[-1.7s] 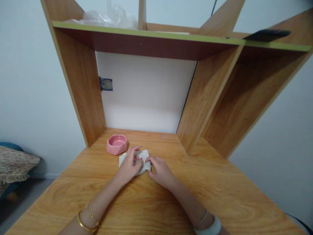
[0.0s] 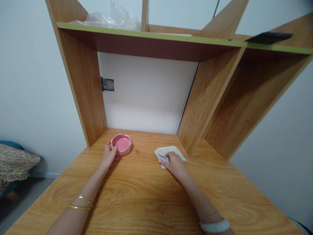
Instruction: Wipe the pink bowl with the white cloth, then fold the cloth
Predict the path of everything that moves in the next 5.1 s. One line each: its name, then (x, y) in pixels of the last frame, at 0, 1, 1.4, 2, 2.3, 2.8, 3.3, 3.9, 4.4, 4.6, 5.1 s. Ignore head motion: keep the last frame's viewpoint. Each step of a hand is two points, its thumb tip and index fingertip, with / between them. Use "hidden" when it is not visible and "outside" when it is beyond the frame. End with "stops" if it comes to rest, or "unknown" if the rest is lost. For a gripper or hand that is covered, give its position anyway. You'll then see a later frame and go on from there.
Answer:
pink faceted bowl: (121, 145) (147, 160) (147, 161) (149, 162) (149, 161) (150, 158) (150, 160) (150, 158) (150, 157) (149, 160) (150, 162)
white cloth: (168, 155) (158, 151) (158, 155) (160, 164) (160, 164) (160, 163) (160, 160) (160, 164) stops
left hand: (117, 146)/(112, 142) (142, 160)/(141, 149) (144, 161)/(142, 147) (147, 168)/(150, 149) (146, 164)/(148, 148) (153, 170)/(146, 151) (149, 170)/(145, 150) (152, 171)/(142, 146) (150, 170)/(144, 147) (149, 171)/(145, 148) (149, 173)/(148, 150)
right hand: (163, 162)/(165, 158) (156, 157)/(154, 156) (159, 155)/(160, 151) (158, 161)/(157, 151) (159, 160)/(158, 151) (160, 158)/(161, 149) (161, 158)/(168, 141) (161, 156)/(164, 147) (159, 156)/(166, 144) (160, 157)/(166, 142) (159, 161)/(160, 146)

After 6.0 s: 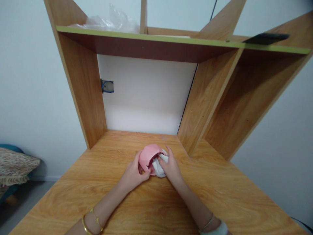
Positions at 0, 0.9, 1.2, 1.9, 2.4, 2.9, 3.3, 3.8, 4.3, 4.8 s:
left hand: (150, 169)/(146, 152) (153, 172)/(144, 148) (152, 171)/(145, 150) (150, 173)/(146, 149) (153, 171)/(142, 146) (152, 173)/(142, 147) (149, 174)/(145, 147) (150, 174)/(147, 149) (154, 172)/(147, 152) (151, 173)/(146, 151)

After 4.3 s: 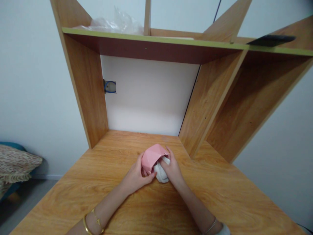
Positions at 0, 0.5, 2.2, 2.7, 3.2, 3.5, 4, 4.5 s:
pink faceted bowl: (154, 157) (152, 163) (151, 161) (153, 159) (155, 156) (154, 157) (152, 164) (151, 165)
right hand: (160, 157)/(165, 147) (162, 159)/(168, 144) (161, 159)/(170, 144) (162, 160)/(171, 144) (163, 155)/(170, 145) (159, 159)/(168, 146) (162, 159)/(171, 143) (159, 160)/(167, 146)

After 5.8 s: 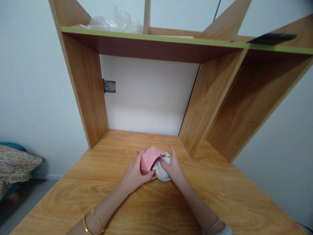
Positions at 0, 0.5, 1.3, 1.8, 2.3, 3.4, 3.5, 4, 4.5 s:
left hand: (154, 171)/(146, 150) (153, 173)/(148, 152) (153, 172)/(147, 152) (150, 175)/(149, 154) (153, 169)/(143, 148) (151, 169)/(147, 152) (150, 165)/(145, 149) (153, 169)/(146, 155) (153, 175)/(152, 157)

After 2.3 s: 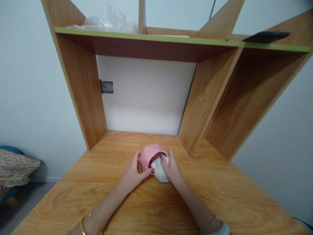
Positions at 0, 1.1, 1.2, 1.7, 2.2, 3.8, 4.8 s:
pink faceted bowl: (152, 156) (148, 164) (150, 160) (150, 156) (150, 165) (152, 163) (135, 149)
left hand: (152, 169)/(141, 148) (150, 169)/(145, 152) (148, 165)/(143, 149) (151, 169)/(145, 155) (151, 175)/(150, 157) (153, 177)/(149, 160) (130, 151)/(130, 160)
right hand: (163, 157)/(167, 145) (160, 160)/(163, 145) (161, 158)/(165, 145) (158, 158)/(166, 145) (160, 158)/(168, 142) (163, 159)/(170, 140) (156, 160)/(156, 151)

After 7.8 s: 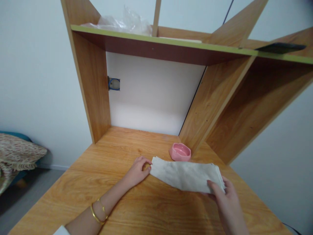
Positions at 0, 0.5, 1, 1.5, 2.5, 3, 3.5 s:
white cloth: (187, 176) (190, 183) (179, 183) (176, 184) (158, 174) (158, 176) (174, 177)
left hand: (150, 168)/(152, 166) (149, 168)/(149, 171) (144, 175)/(142, 177) (176, 203)/(178, 191) (136, 182)/(142, 181) (138, 175)/(138, 180) (139, 179)/(137, 177)
right hand: (208, 179)/(213, 176) (215, 197)/(223, 193) (204, 196)/(208, 185) (203, 192)/(212, 179) (162, 168)/(162, 159) (171, 184)/(173, 174) (188, 179)/(191, 165)

